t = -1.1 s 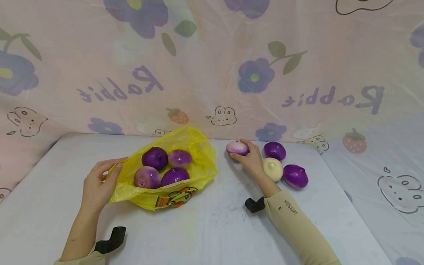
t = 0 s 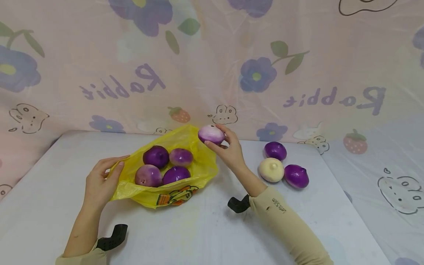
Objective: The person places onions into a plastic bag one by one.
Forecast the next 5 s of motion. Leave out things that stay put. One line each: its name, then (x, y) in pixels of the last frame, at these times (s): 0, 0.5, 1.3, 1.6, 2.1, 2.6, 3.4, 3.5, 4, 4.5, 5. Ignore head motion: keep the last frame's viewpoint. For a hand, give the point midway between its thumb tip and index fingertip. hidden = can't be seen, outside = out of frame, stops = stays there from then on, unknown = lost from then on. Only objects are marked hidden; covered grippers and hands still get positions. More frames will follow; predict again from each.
pale purple and white onion: (211, 135) (189, 143) (169, 156) (165, 160) (161, 161) stops
right hand: (213, 133) (191, 141) (169, 155) (165, 159) (164, 162) (169, 164) (192, 143) (197, 141) (209, 142) (232, 145) (250, 149)

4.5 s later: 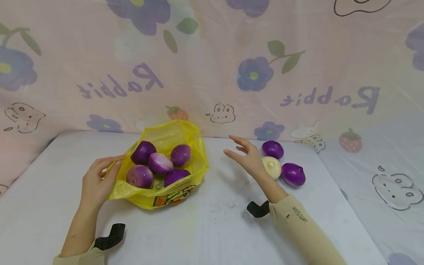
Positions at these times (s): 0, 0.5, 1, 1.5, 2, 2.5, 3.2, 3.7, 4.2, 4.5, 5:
cream white onion: (272, 168) (272, 168) (272, 168) (267, 165) (258, 167) (253, 166) (238, 157) (231, 150) (220, 139) (212, 136) (189, 134)
right hand: (229, 144) (247, 148) (259, 154) (262, 158) (256, 163) (251, 162) (237, 153) (228, 146) (218, 135) (209, 131) (185, 129)

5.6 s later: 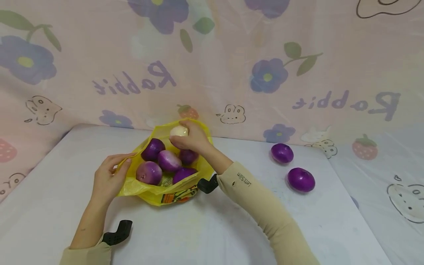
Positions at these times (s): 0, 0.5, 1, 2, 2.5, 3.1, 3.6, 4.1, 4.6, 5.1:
cream white onion: (180, 134) (174, 141) stops
right hand: (176, 129) (192, 126) (215, 127) (250, 133) (262, 135) (272, 139) (278, 142) (282, 144) (282, 147) (278, 145)

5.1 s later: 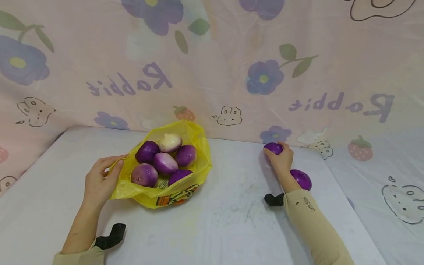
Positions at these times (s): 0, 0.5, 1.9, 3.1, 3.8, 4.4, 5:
dark purple onion: (273, 151) (268, 146) (218, 133) (170, 160) (163, 176) (159, 188) (159, 187)
right hand: (275, 147) (268, 141) (216, 128) (169, 158) (162, 174) (158, 186) (166, 177)

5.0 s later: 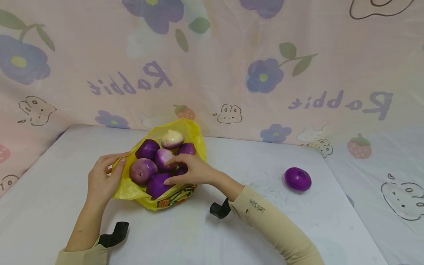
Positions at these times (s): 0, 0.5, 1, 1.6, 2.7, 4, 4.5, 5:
right hand: (167, 175) (173, 167) (191, 154) (216, 150) (256, 152) (294, 162) (299, 167) (298, 170)

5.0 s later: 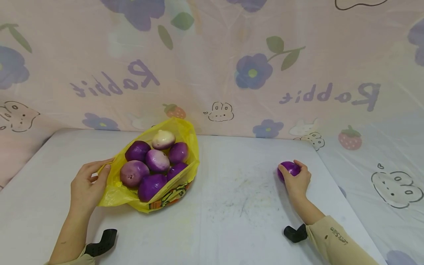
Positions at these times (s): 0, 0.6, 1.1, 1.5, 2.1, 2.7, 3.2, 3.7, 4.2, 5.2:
dark purple onion: (289, 171) (285, 164) (278, 155) (264, 152) (244, 145) (219, 138) (196, 137) (177, 141) (157, 155) (126, 175)
right hand: (291, 165) (288, 157) (279, 148) (265, 145) (243, 137) (217, 129) (193, 128) (172, 134) (150, 148) (131, 158)

